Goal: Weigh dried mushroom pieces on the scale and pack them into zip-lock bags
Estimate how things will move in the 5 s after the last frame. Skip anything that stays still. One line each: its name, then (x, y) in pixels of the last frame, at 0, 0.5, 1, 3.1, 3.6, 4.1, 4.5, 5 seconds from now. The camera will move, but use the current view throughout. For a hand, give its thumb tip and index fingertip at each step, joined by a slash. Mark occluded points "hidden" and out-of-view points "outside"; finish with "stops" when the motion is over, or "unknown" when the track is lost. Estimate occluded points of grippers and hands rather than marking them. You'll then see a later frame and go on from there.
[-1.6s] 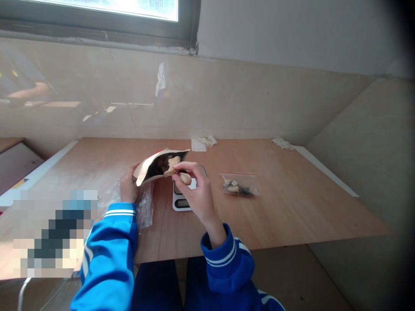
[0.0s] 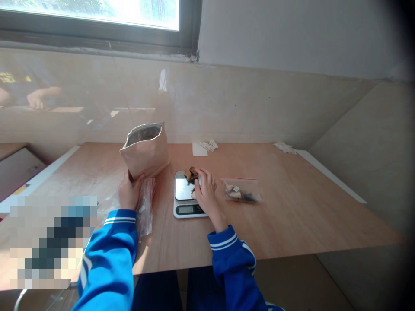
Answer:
kraft paper pouch with red label: (147, 153) (147, 153) hidden (159, 173) (158, 172) (155, 163) (152, 156) (142, 149)
dark brown dried mushroom piece: hidden hidden hidden hidden hidden (187, 179) (181, 191) (182, 189)
right hand: (197, 181)/(195, 171) (189, 173)/(189, 169) (203, 174)/(196, 178) unknown

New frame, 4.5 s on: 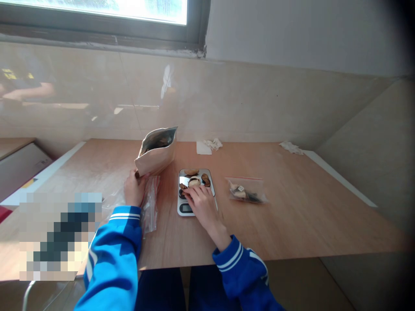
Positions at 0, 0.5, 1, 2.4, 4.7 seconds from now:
kraft paper pouch with red label: (156, 153) (146, 146) (146, 146) (146, 146) (163, 174)
left hand: (148, 174)/(141, 169) (139, 170)/(124, 162) (123, 174)/(120, 170) (132, 182)/(113, 171) (142, 181)/(145, 169)
right hand: (186, 194)/(184, 192) (199, 195)/(191, 189) (216, 196)/(207, 192) (194, 166)/(189, 165) (164, 178)/(156, 171)

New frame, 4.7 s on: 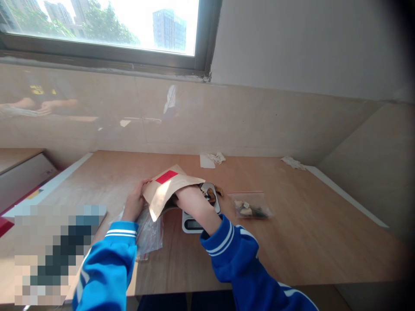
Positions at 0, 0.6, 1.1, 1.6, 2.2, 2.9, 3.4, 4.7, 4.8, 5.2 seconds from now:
kraft paper pouch with red label: (169, 187) (168, 187) (167, 188) (168, 192) (166, 187) (163, 183) (154, 159) stops
bunch of tan-brown dried mushroom pieces: hidden hidden hidden hidden hidden (188, 190) (232, 194) (210, 195) (209, 195) (224, 197)
left hand: (148, 194)/(151, 182) (147, 192)/(151, 182) (148, 193)/(151, 182) (147, 192)/(151, 182) (148, 192)/(150, 181) (147, 191)/(150, 181) (150, 184)/(145, 181) stops
right hand: (171, 192)/(163, 184) (170, 200)/(163, 186) (166, 204)/(162, 191) (163, 214)/(156, 195) (166, 203)/(163, 201) (185, 190)/(186, 183) (232, 192)/(235, 186) (207, 194)/(211, 181) (207, 195)/(209, 182) (219, 194)/(222, 184)

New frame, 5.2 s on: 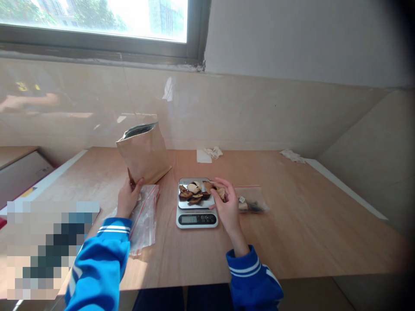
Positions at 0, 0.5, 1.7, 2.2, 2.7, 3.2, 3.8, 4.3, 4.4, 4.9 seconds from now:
bunch of tan-brown dried mushroom pieces: (217, 193) (233, 200) (222, 203) hidden hidden hidden (221, 203) stops
curved brown dried mushroom piece: (196, 199) (196, 199) (196, 199) (195, 199) (216, 200) (206, 201) (192, 202) (195, 200) stops
left hand: (143, 179)/(138, 178) (136, 180)/(126, 173) (131, 183)/(131, 179) (133, 182)/(134, 179) (133, 183)/(134, 179) (132, 183)/(133, 180) (131, 183)/(133, 180) (131, 182)/(128, 178) (133, 182)/(124, 175) (147, 183)/(132, 174)
right hand: (213, 189)/(216, 179) (229, 199)/(230, 192) (231, 201)/(225, 196) (203, 204)/(200, 196) (214, 198)/(212, 195) (215, 201)/(212, 196) (196, 208)/(188, 202) (219, 202)/(213, 203) stops

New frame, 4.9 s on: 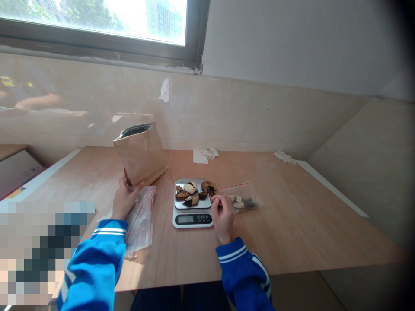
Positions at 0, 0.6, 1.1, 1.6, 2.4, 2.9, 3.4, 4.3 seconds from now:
kraft paper pouch with red label: (141, 155) (152, 164) (152, 163) (149, 160) (157, 168) (161, 180) (162, 184) (159, 180)
left hand: (143, 183)/(128, 174) (142, 185)/(136, 178) (142, 185)/(135, 178) (142, 186)/(136, 178) (141, 188)/(137, 178) (139, 191)/(140, 179) stops
right hand: (217, 200)/(212, 202) (220, 194)/(217, 190) (212, 177)/(215, 180) (186, 180)/(185, 181) (186, 171)/(174, 164) (168, 193)/(159, 193) unknown

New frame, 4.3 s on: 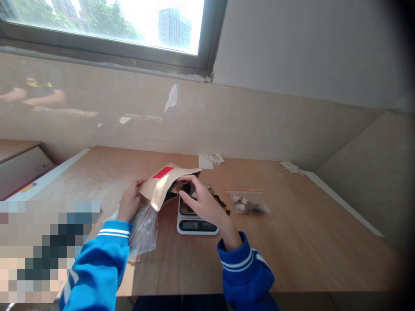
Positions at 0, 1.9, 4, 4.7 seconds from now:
kraft paper pouch with red label: (165, 183) (165, 180) (164, 190) (153, 162)
right hand: (182, 192)/(178, 181) (199, 178)/(199, 178) (161, 201)/(153, 195) (200, 172)/(201, 167)

